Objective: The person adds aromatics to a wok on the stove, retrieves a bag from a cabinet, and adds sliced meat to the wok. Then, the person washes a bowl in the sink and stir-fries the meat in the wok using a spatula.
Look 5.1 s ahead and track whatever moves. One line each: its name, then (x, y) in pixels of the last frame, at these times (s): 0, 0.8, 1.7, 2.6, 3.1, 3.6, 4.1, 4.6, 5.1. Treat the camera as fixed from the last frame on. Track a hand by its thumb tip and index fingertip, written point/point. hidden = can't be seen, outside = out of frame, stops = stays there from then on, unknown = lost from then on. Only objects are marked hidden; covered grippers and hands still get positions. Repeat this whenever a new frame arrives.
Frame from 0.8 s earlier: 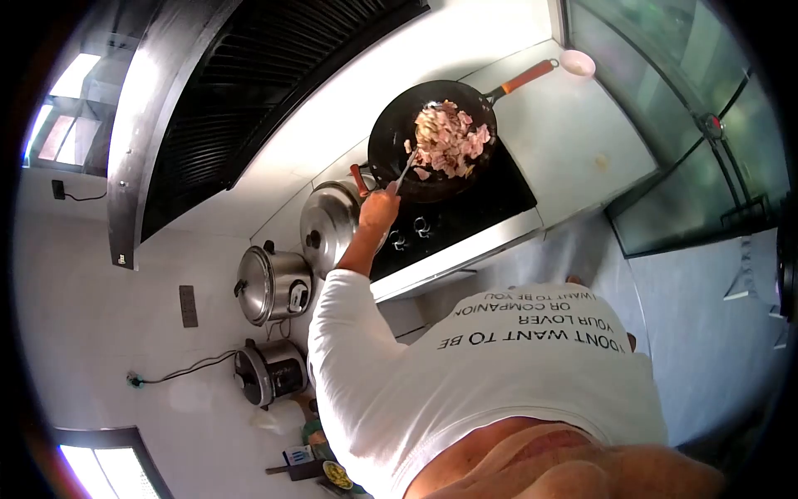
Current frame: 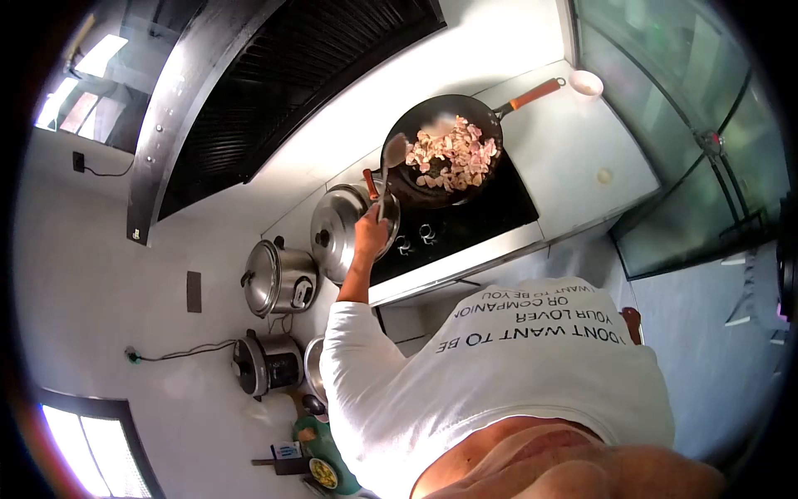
metal spatula: (385, 177) (442, 191) (471, 162) (452, 162) (446, 196) (458, 166) (459, 127) (437, 168) (444, 152)
sliced meat pieces: (454, 153) (453, 168) (429, 178) (410, 188) (401, 189) (413, 168) (421, 169) (408, 186) (417, 177)
left hand: (385, 217)/(379, 203) (440, 232)/(438, 206) (453, 306)/(451, 299) (441, 329)/(439, 323) (439, 331)/(439, 325) (437, 322)/(437, 317) (441, 312)/(442, 307) (439, 317)/(439, 312) (440, 310)/(440, 304)
right hand: (614, 321)/(614, 317) (543, 255)/(544, 257) (515, 171)/(504, 161) (497, 174)/(501, 170) (468, 181)/(476, 185) (483, 176)/(481, 165) (498, 146)/(497, 135) (481, 176)/(468, 162) (492, 164)/(471, 154)

